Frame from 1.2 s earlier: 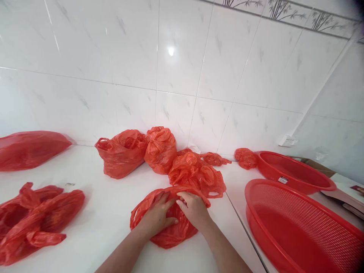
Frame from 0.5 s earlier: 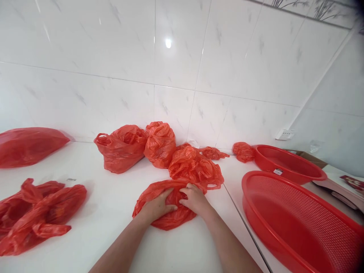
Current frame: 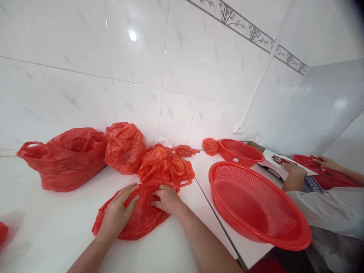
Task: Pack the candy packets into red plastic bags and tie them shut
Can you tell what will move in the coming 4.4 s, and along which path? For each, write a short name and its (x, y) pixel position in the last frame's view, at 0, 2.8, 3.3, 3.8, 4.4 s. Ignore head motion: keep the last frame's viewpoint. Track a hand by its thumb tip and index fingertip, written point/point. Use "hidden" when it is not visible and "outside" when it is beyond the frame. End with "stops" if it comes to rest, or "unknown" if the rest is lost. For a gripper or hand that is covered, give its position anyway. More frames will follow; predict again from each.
red plastic mesh basket: (241, 153) (224, 140) (213, 136) (208, 141) (210, 145)
right hand: (151, 204)/(152, 197) (225, 151)/(224, 151) (226, 157)/(222, 158) (230, 168)/(224, 170) (234, 174)/(226, 176)

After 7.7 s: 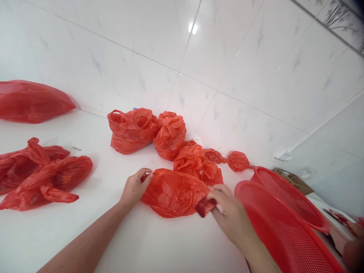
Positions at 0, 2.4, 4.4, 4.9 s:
red plastic bag: (173, 193) (171, 189) (167, 188) (171, 190)
dark red candy packets: (205, 206) (169, 180) stops
right hand: (215, 204)/(208, 204) (263, 208)/(261, 211) (243, 218)/(237, 211) unknown

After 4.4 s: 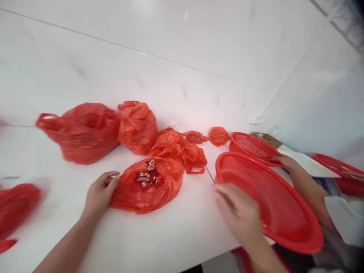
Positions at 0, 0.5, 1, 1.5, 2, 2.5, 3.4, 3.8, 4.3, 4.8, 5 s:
red plastic bag: (146, 186) (148, 187) (149, 187) (142, 191) (149, 188) (139, 193) (131, 208) (127, 222) (141, 194) (145, 196) (145, 199)
left hand: (120, 176)/(120, 175) (116, 177)/(118, 177) (115, 178)/(118, 177) (114, 178)/(117, 177) (114, 178)/(117, 177) (96, 136)/(99, 127) (82, 202)/(57, 166) (123, 205)/(123, 180) (122, 167)/(124, 166) (133, 171)/(135, 167) (143, 176)/(144, 173)

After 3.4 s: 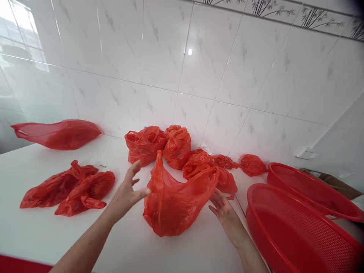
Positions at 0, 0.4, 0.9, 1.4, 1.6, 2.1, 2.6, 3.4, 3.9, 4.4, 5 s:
red plastic bag: (175, 203) (171, 213) (180, 196) (180, 201) (181, 203) (181, 202) (182, 202) (182, 207) (180, 201) (181, 200) (180, 194)
left hand: (151, 187)/(141, 162) (170, 199)/(168, 182) (170, 172)/(170, 171) (173, 178)/(174, 175) (180, 183)/(180, 182) (180, 184)/(171, 168) (178, 180)/(183, 181) (178, 186)/(180, 186) (169, 177)/(172, 179) (174, 180)/(175, 177) (164, 175)/(165, 175)
right hand: (221, 205)/(215, 186) (187, 191)/(187, 179) (200, 176)/(200, 183) (185, 182)/(179, 179) (182, 184)/(179, 186) (183, 176)/(181, 178) (192, 177)/(183, 179) (186, 186)/(181, 179) (192, 181)/(187, 177) (192, 181)/(188, 177) (197, 181)/(195, 178)

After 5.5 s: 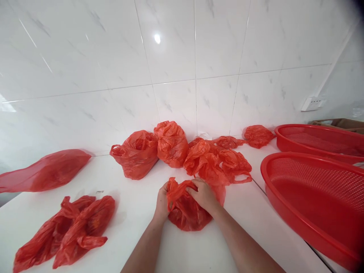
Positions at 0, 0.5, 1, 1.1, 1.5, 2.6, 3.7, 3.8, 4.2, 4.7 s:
red plastic bag: (188, 207) (177, 186) (179, 190) (180, 190) (179, 191) (192, 188) (190, 195) (190, 198) stops
crumpled empty red plastic bags: (214, 163) (219, 162) (220, 158) (221, 158) (212, 166) stops
left hand: (180, 187)/(177, 188) (160, 172)/(160, 176) (162, 178)/(162, 183) (162, 178)/(163, 181) (162, 178)/(168, 180) (179, 182)/(178, 175) (171, 181)/(178, 181) (176, 184)/(180, 184) (174, 182)/(178, 184) (173, 181)/(174, 186)
right hand: (189, 184)/(189, 186) (202, 173)/(198, 176) (208, 176)/(207, 173) (206, 176)/(205, 170) (189, 183)/(194, 168) (204, 176)/(205, 174) (197, 182)/(198, 180) (194, 181)/(196, 182) (192, 183)/(197, 191) (200, 176)/(204, 188)

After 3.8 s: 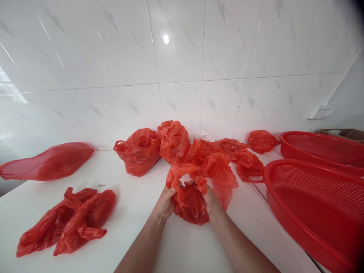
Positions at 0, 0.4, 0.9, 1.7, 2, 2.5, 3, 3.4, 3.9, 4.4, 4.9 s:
red plastic bag: (190, 199) (187, 200) (189, 200) (190, 205) (192, 205) (191, 205) (191, 208) (191, 210) (191, 208) (191, 206) (185, 195)
left hand: (177, 184)/(180, 184) (175, 181)/(179, 184) (173, 180)/(174, 186) (187, 185)/(189, 192) (195, 194)/(182, 172) (178, 180)/(184, 184) (179, 181)/(182, 181) (180, 183)/(176, 181) (183, 184)/(180, 186) (173, 180)/(169, 187) (147, 175)/(147, 183)
right hand: (195, 182)/(197, 183) (193, 184)/(197, 192) (201, 178)/(204, 190) (188, 187)/(191, 196) (192, 180)/(196, 193) (203, 174)/(190, 188) (195, 180)/(182, 180) (185, 190)/(184, 180) (190, 183)/(186, 176) (198, 178)/(195, 174) (200, 178)/(200, 174)

